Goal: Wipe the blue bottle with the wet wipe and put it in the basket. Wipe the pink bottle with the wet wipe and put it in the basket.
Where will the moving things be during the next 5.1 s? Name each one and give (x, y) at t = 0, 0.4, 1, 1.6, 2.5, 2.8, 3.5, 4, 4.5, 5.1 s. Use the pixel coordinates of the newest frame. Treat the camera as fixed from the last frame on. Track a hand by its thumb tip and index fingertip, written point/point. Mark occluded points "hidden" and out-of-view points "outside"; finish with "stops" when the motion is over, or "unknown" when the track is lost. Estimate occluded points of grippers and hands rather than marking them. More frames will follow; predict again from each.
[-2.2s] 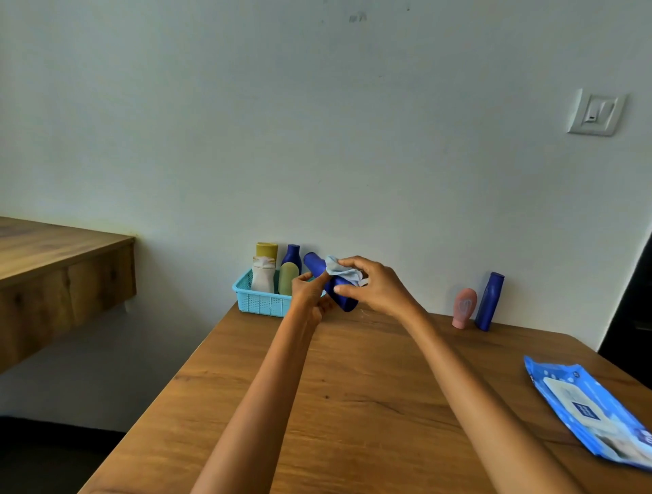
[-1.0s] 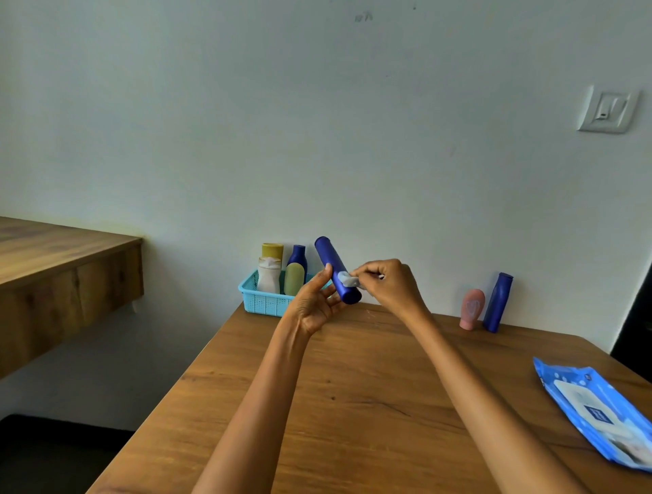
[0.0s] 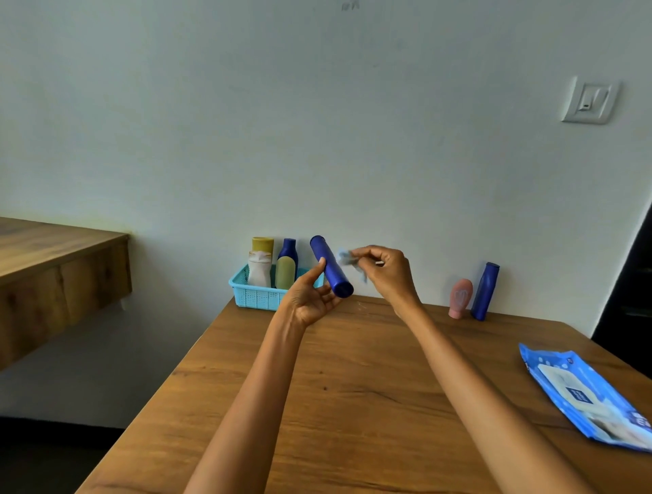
blue bottle: (331, 266) (322, 265) (333, 254) (326, 272) (301, 260) (277, 245) (259, 267) stops
white wet wipe: (349, 261) (347, 281) (364, 289) (362, 311) (359, 362) stops
left hand: (330, 261)/(339, 271) (325, 263)/(329, 268) (346, 265)/(325, 245) (336, 272)/(318, 266) (293, 270)/(296, 255) (261, 253)/(263, 239) (241, 262)/(245, 265) (239, 260)/(237, 256) (361, 295)/(357, 287) (471, 313)/(441, 300)
right hand: (357, 258)/(348, 253) (359, 280)/(347, 271) (361, 280)/(362, 285) (364, 309)/(359, 304) (304, 265)/(306, 258) (275, 253)/(286, 244) (262, 278)/(267, 271) (265, 275)/(273, 267) (384, 300)/(385, 296) (480, 304)/(499, 302)

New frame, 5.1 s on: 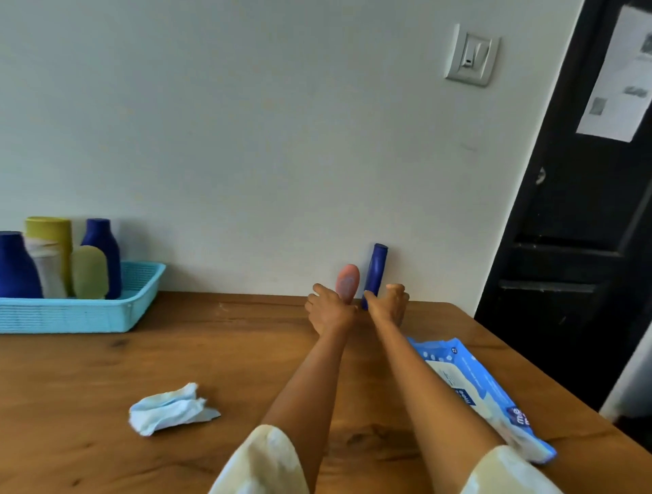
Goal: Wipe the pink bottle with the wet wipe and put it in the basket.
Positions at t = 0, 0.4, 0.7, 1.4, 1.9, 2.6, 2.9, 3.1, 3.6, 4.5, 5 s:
white wet wipe: (171, 409) (171, 409) (171, 409) (171, 409) (171, 409) (167, 405) (186, 359) (147, 331) (94, 293) (69, 250) (78, 256)
pink bottle: (347, 283) (347, 283) (341, 281) (214, 300) (169, 299) (142, 316) (120, 312) (122, 309) (68, 265) (69, 215) (70, 222)
blue bottle: (375, 275) (375, 272) (366, 275) (222, 322) (176, 329) hidden hidden hidden hidden hidden hidden
left hand: (356, 305)/(323, 292) (352, 298)/(323, 289) (345, 296)/(326, 290) (221, 332)/(210, 310) (179, 328)/(169, 307) (139, 336)/(149, 324) (118, 330)/(140, 325) (119, 335)/(143, 323) (68, 301)/(102, 284) (72, 260)/(93, 246) (65, 262)/(92, 253)
right hand: (367, 293)/(388, 288) (361, 288)/(386, 288) (358, 291)/(372, 290) (251, 332)/(270, 326) (242, 337)/(265, 327) (132, 424)/(153, 389) (174, 354)/(176, 342) (141, 331)/(145, 308) (81, 304)/(88, 278) (66, 255)/(66, 235) (80, 265)/(69, 244)

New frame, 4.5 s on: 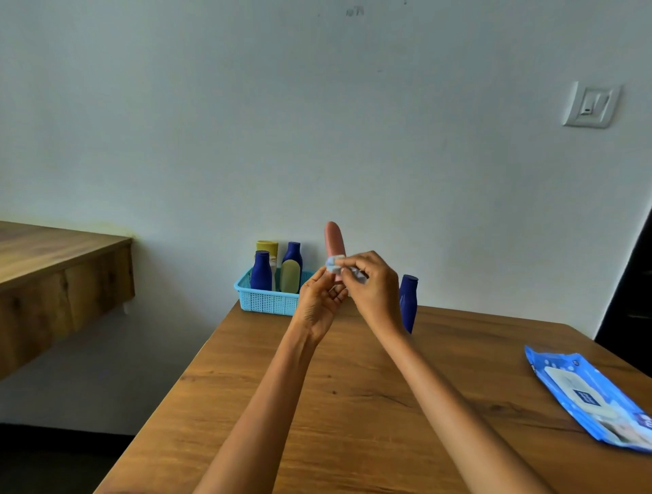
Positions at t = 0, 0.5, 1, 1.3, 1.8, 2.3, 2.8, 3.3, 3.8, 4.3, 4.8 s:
white wet wipe: (336, 265) (342, 268) (346, 261) (347, 236) (349, 230) (352, 227) (371, 257) (376, 263) (366, 265) (349, 261) (333, 255)
pink bottle: (335, 247) (337, 250) (344, 253) (348, 257) (354, 257) (348, 255) (356, 255) (359, 254) (358, 254) (352, 250) (341, 247)
left hand: (334, 270)/(343, 263) (330, 271)/(346, 267) (336, 274)/(349, 268) (345, 271)/(355, 266) (349, 269)/(359, 266) (345, 270)/(354, 263) (352, 273)/(352, 262) (364, 275)/(347, 259) (365, 279)/(356, 264) (361, 275)/(347, 256) (348, 269)/(343, 258)
right hand: (341, 268)/(340, 258) (348, 274)/(345, 263) (348, 263)/(346, 253) (355, 243)/(350, 230) (358, 231)/(349, 222) (363, 229)/(354, 224) (375, 250)/(373, 248) (361, 267)/(375, 256) (368, 273)/(368, 257) (354, 267)/(350, 257) (338, 257)/(334, 248)

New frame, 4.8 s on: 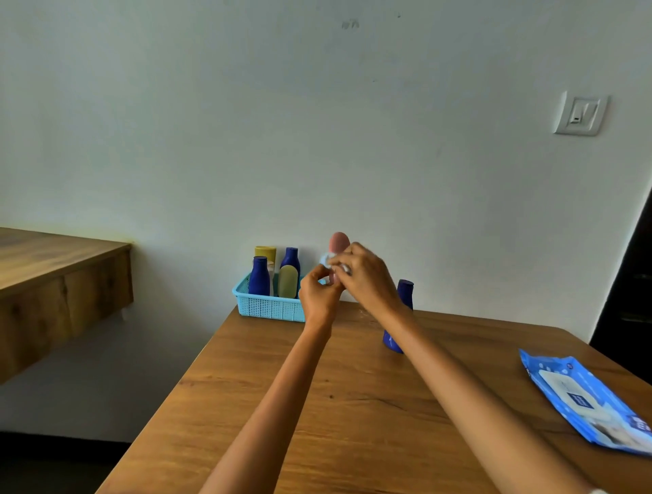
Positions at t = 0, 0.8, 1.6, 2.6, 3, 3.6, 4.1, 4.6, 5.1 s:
white wet wipe: (330, 261) (337, 259) (339, 247) (343, 266) (340, 261) (337, 275) (345, 272) (344, 261) (342, 254)
pink bottle: (338, 253) (340, 257) (339, 267) (337, 270) (338, 272) (337, 290) (333, 281) (336, 275) (338, 279)
left hand: (345, 274)/(340, 264) (345, 280)/(338, 268) (337, 283)/(339, 278) (336, 283)/(346, 280) (333, 283)/(342, 282) (333, 281)/(343, 288) (332, 290)/(336, 294) (334, 285)/(338, 289) (339, 286)/(345, 286)
right hand: (335, 263)/(331, 254) (347, 257)/(341, 251) (354, 251)/(342, 239) (355, 266)/(345, 260) (350, 267)/(342, 253) (349, 280)/(341, 269) (354, 280)/(348, 264) (353, 270)/(349, 257) (353, 261)/(344, 246)

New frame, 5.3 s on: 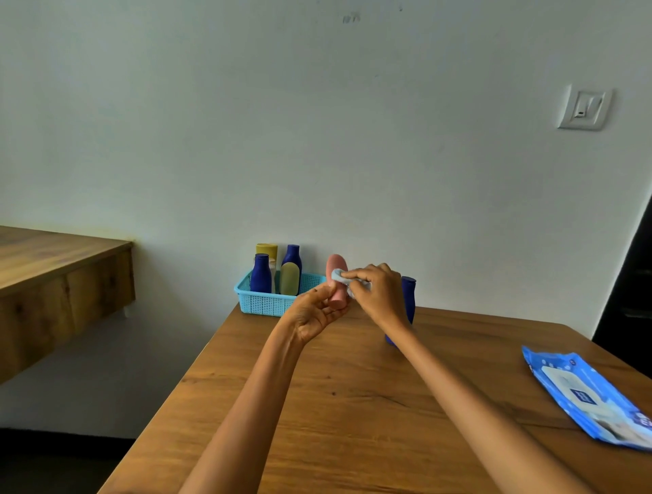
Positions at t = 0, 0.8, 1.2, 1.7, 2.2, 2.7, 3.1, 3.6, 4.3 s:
white wet wipe: (341, 278) (362, 289) (343, 289) (344, 293) (347, 299) (356, 307) (349, 273) (361, 254) (349, 336)
pink bottle: (336, 279) (327, 274) (316, 263) (321, 266) (338, 271) (349, 274) (339, 263) (344, 276) (327, 290)
left hand: (336, 285)/(342, 285) (331, 280)/(340, 282) (335, 277)/(319, 267) (338, 277)/(328, 267) (347, 284)/(330, 271) (350, 302)/(340, 275) (344, 285)/(331, 270) (344, 299)/(336, 288) (322, 305)/(325, 303)
right hand: (349, 277)/(344, 271) (371, 290)/(365, 277) (343, 289)/(342, 282) (341, 292)/(339, 288) (343, 291)/(340, 290) (351, 296)/(349, 293) (354, 283)/(355, 263) (371, 252)/(362, 243) (349, 324)/(341, 321)

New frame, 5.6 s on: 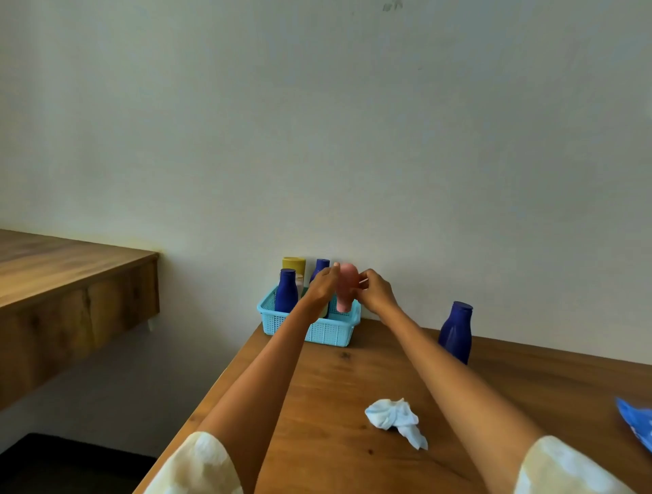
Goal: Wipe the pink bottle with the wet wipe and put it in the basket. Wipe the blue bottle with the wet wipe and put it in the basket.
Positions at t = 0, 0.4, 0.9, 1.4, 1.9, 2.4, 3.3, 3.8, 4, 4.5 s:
white wet wipe: (395, 420) (395, 420) (395, 420) (395, 420) (395, 420) (395, 420) (426, 313) (390, 308) (404, 296) (410, 283)
pink bottle: (346, 286) (345, 297) (345, 302) (348, 304) (351, 306) (351, 306) hidden hidden hidden hidden
blue bottle: (455, 334) (455, 334) (455, 334) (455, 334) (454, 347) (445, 339) (375, 280) (353, 266) (363, 275) (384, 280)
left hand: (337, 263)/(338, 271) (338, 272)/(337, 287) (341, 276)/(337, 290) (352, 277)/(357, 290) (462, 357)/(446, 343) (468, 345)/(439, 322) (370, 278)/(377, 272) (353, 270)/(361, 267) (358, 273)/(366, 266) (377, 273)/(384, 272)
right hand: (351, 288)/(357, 281) (350, 300)/(354, 294) (351, 302)/(354, 297) (367, 292)/(370, 283) (489, 344)/(485, 323) (479, 349)/(470, 335) (433, 300)/(428, 290) (385, 294)/(379, 287) (405, 282)/(400, 279) (412, 276)/(405, 270)

